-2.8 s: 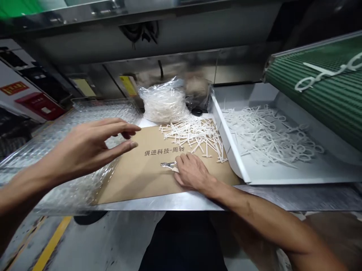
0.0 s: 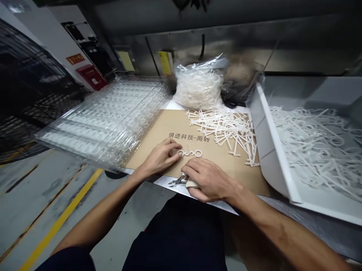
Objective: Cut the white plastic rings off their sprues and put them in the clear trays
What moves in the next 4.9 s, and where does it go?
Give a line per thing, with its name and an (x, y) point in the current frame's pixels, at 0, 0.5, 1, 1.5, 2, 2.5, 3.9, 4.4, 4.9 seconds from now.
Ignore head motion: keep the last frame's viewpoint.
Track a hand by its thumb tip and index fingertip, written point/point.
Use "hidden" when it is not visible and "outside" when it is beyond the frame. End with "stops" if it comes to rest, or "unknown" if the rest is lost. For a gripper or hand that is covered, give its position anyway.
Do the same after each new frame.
small metal cutting pliers: (181, 181) (191, 160) stops
white plastic sprue: (190, 154) (187, 146) (190, 147) (191, 147) (191, 148) (191, 148) (192, 148) (198, 140) (198, 140)
white plastic ring: (198, 154) (190, 142) (190, 141) (191, 141) (191, 142) (191, 142) (191, 142) (198, 145) (198, 145)
left hand: (182, 154)/(184, 148) (176, 153)/(175, 148) stops
right hand: (190, 184)/(184, 176) (192, 166)/(187, 163) (191, 161)/(193, 174) stops

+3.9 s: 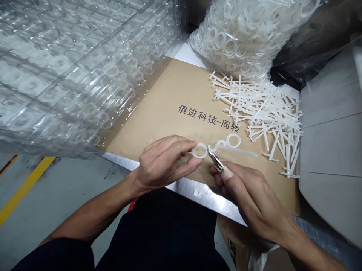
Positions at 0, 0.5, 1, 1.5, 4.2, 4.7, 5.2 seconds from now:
white plastic sprue: (224, 145) (242, 136) (242, 136) (242, 136) hidden hidden hidden
white plastic ring: (200, 151) (197, 149) (198, 149) (198, 151) outside hidden hidden
white plastic ring: (234, 140) (250, 152) (250, 152) (250, 152) hidden hidden hidden
left hand: (200, 156)/(200, 149) (198, 154)/(196, 148) (201, 157)/(195, 146) (203, 162)/(195, 148) outside outside (211, 128)/(222, 115)
right hand: (224, 168)/(220, 188) (220, 164)/(219, 186) (220, 163)/(216, 183) (220, 164)/(214, 182) unknown

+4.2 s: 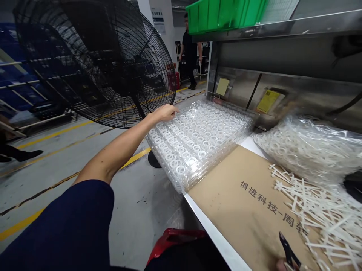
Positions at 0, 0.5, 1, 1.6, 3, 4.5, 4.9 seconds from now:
small metal cutting pliers: hidden hidden hidden outside (288, 264) stops
white plastic sprue: hidden hidden hidden hidden (289, 233) (298, 247) (298, 246)
white plastic ring: hidden hidden hidden hidden (269, 228) (275, 238) (275, 238)
left hand: (174, 116)/(179, 115) (191, 123)/(198, 121) (289, 229)/(296, 223) (310, 258)/(308, 250) (263, 232)/(268, 221) (269, 241)/(277, 234) (270, 241)/(278, 234)

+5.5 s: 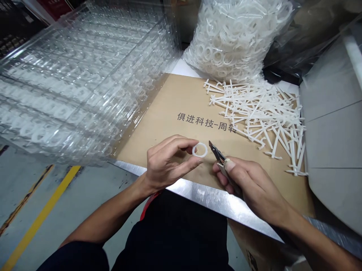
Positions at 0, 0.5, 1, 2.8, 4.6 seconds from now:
small metal cutting pliers: (220, 158) (219, 158) (219, 157) hidden (222, 151)
white plastic ring: (200, 150) (199, 150) (200, 151) (175, 148) hidden
left hand: (204, 157)/(200, 145) (204, 159)/(198, 147) (205, 161)/(198, 147) (177, 155)/(178, 143) outside

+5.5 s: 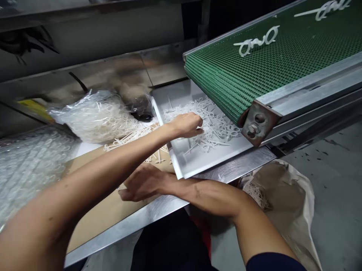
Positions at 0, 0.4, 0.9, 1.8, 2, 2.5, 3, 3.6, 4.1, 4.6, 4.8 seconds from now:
small metal cutting pliers: (119, 185) (119, 184) (105, 227) (116, 221) (117, 220) (115, 211) (113, 203) stops
white plastic sprue with ring: hidden (197, 120) (114, 178) (116, 187) (112, 186) (115, 185) (109, 185) (112, 187) stops
white plastic ring: hidden hidden (96, 175) (102, 202) (100, 199) (103, 199) (90, 207) (90, 208) (93, 208) stops
left hand: (200, 133)/(197, 132) (199, 112)/(195, 113) (101, 167)/(98, 168) (100, 202)/(104, 200) (99, 203)/(104, 201) (104, 202)/(103, 197) (96, 209)/(85, 203) (97, 209)/(86, 203) (100, 210)/(88, 203) stops
right hand: (120, 191)/(131, 187) (120, 189)/(129, 183) (113, 227)/(120, 210) (124, 220)/(117, 215) (124, 221)/(116, 214) (120, 213)/(114, 208) (110, 204)/(120, 217) (109, 204)/(120, 215) (111, 203)/(122, 217) stops

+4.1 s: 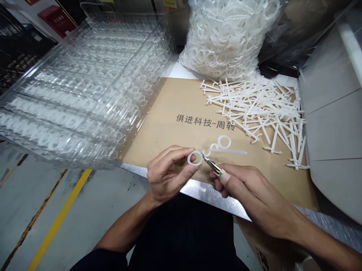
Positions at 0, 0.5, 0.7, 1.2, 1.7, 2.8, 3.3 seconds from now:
white plastic sprue with ring: (217, 148) (217, 148) (217, 149) (219, 148) (227, 141) stops
right hand: (219, 170)/(222, 195) (220, 170)/(224, 194) (219, 169)/(225, 194) (220, 171)/(227, 193) (218, 167)/(230, 189) (218, 167)/(227, 191) (218, 168)/(227, 190)

